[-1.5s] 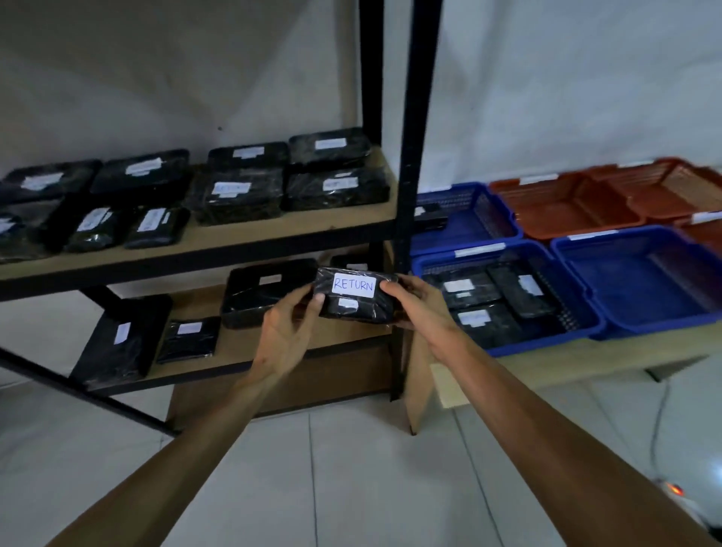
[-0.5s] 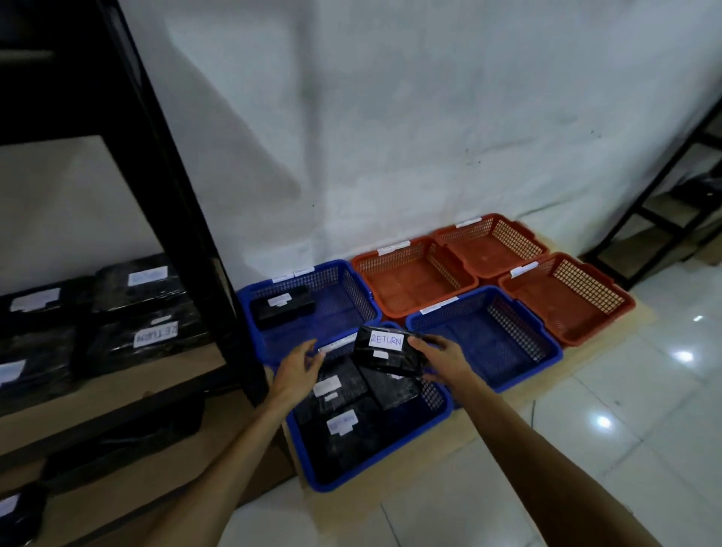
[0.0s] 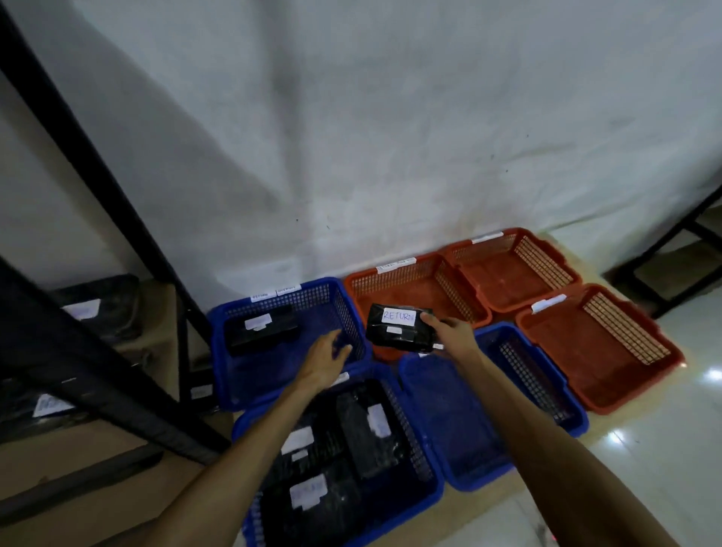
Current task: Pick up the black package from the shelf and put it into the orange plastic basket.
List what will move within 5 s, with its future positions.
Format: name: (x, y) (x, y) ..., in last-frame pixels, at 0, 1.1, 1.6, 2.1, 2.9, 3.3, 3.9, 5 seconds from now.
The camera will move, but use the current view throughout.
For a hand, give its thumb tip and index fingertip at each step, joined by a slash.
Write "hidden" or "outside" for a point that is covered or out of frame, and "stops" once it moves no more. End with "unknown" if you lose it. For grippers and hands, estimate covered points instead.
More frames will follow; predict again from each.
small black package: (399, 327) (375, 297) (379, 291) (379, 291) hidden hidden hidden hidden
left hand: (349, 349)/(339, 332) (371, 309)/(351, 288) (342, 324)/(323, 313) outside outside outside outside outside
right hand: (421, 315)/(426, 324) (389, 275)/(396, 282) (366, 296)/(364, 292) (246, 530)/(246, 508) outside outside outside outside

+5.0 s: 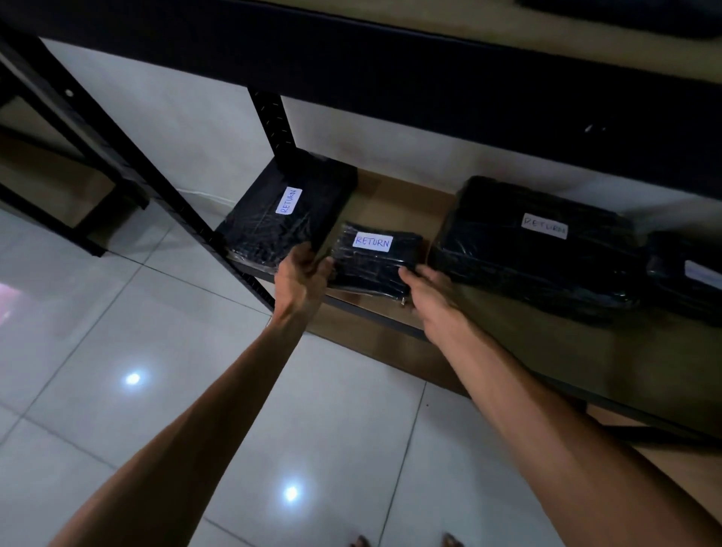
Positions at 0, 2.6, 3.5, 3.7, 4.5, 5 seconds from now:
left hand: (330, 258)/(317, 246) (270, 239)/(244, 235) (232, 223)/(220, 205) (141, 173)/(149, 172) outside outside
right hand: (399, 268)/(396, 264) (320, 161)/(347, 147) (302, 179)/(323, 178) (272, 190)/(283, 181) unknown

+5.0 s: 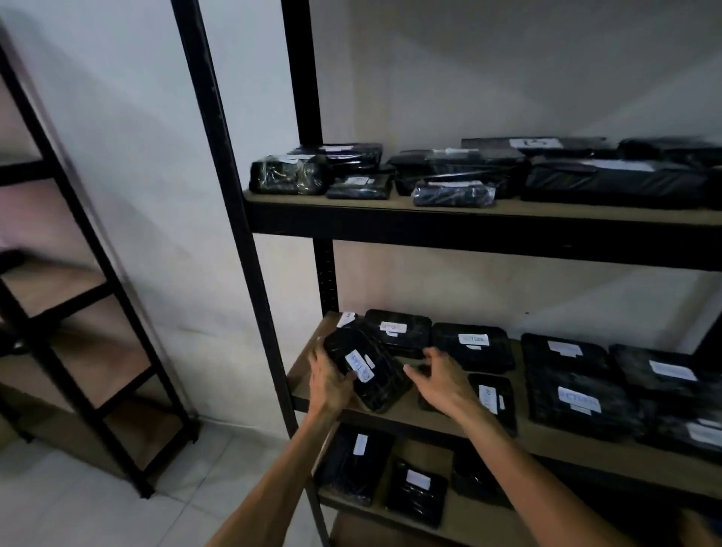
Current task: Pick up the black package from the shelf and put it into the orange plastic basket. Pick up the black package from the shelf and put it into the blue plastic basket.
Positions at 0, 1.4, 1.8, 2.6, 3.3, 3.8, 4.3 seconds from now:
wide black wrapped package: (367, 363) (429, 350) (488, 368) outside outside outside outside
left hand: (362, 374)/(327, 339) (403, 349)/(394, 339) (449, 358)/(436, 340) outside outside outside outside
right hand: (403, 365)/(421, 350) (455, 357)/(471, 351) (524, 378)/(531, 379) outside outside outside outside

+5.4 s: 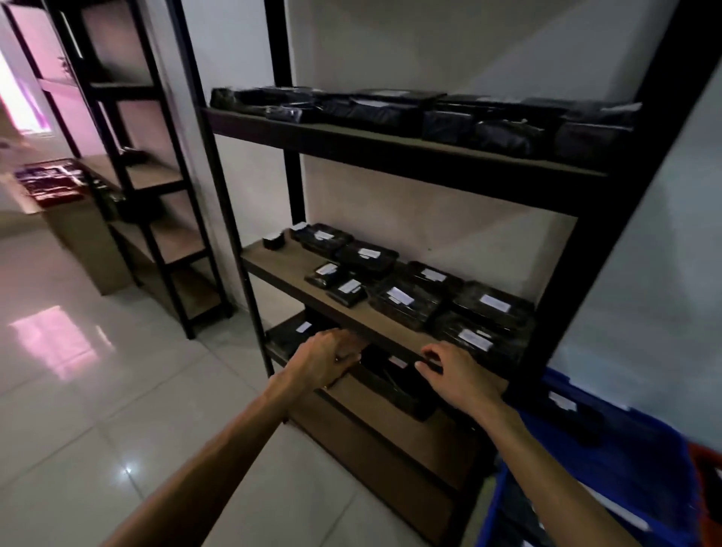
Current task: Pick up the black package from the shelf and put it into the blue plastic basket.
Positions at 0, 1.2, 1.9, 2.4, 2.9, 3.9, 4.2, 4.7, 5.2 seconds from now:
wide black wrapped package: (405, 300) (380, 269) (382, 256) (483, 385) outside outside outside outside outside
left hand: (356, 356)/(363, 341) (362, 252)/(366, 257) (349, 235)/(359, 241) (427, 314)/(435, 311) outside outside outside outside outside
right hand: (416, 362)/(420, 348) (365, 293)/(396, 243) (385, 262)/(408, 257) (503, 398)/(517, 408) outside outside outside outside outside

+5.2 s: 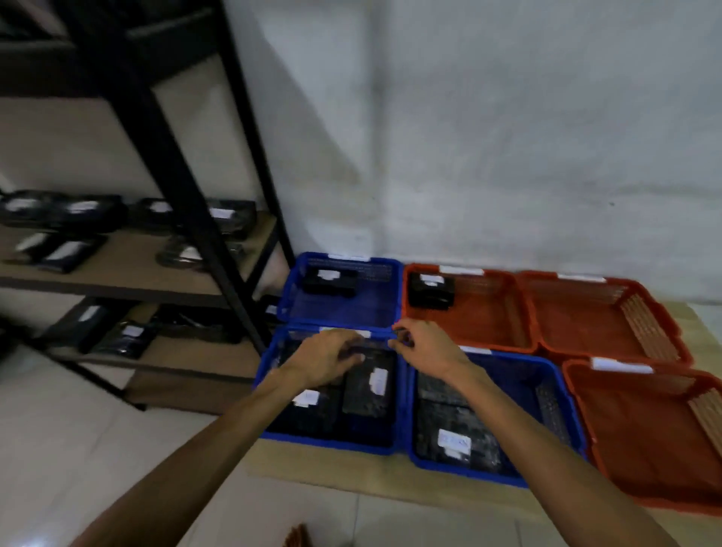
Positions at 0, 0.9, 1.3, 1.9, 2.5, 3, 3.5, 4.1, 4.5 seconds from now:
long black wrapped package: (197, 255) (197, 255) (196, 253) (42, 202) (54, 231) (55, 216) (116, 238) (375, 286) (406, 271)
left hand: (363, 354)/(359, 336) (188, 263)/(182, 224) (177, 276)/(173, 236) (67, 246)/(26, 225) outside (4, 206)/(5, 190) (61, 226)/(71, 206) (294, 295)/(295, 278) (353, 296)/(350, 284)
right hand: (389, 343)/(394, 333) (162, 208)/(203, 176) (168, 210)/(203, 177) (29, 209)/(93, 190) (45, 216)/(44, 194) (52, 229)/(88, 170) (115, 269)/(138, 204) (367, 314)/(404, 286) (394, 288)/(432, 286)

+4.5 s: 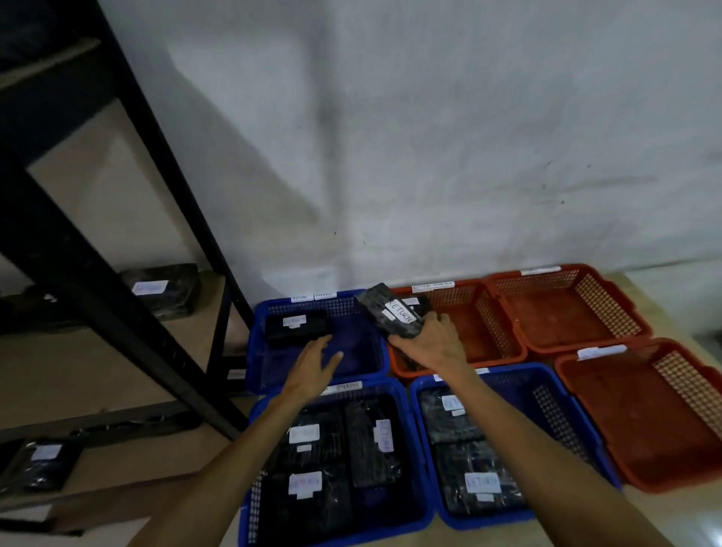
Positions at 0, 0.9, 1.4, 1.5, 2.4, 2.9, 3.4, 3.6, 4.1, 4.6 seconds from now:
long black wrapped package: (391, 311) (429, 319) (475, 314) (474, 314) (478, 325) stops
left hand: (339, 353)/(329, 336) (396, 327)/(389, 307) (442, 330)/(438, 304) (439, 333)/(437, 305) (409, 310)/(402, 290) (293, 338)/(290, 318) (7, 434)/(10, 410) (7, 386)/outside (87, 297)/(85, 281) (93, 292)/(98, 271)
right hand: (389, 338)/(424, 323) (428, 342)/(462, 328) (470, 329)/(496, 319) (470, 330)/(488, 317) (435, 295)/(439, 289) (291, 280)/(291, 271) (38, 434)/(54, 423) (46, 384)/(71, 353) (136, 300)/(184, 282) (132, 295)/(165, 292)

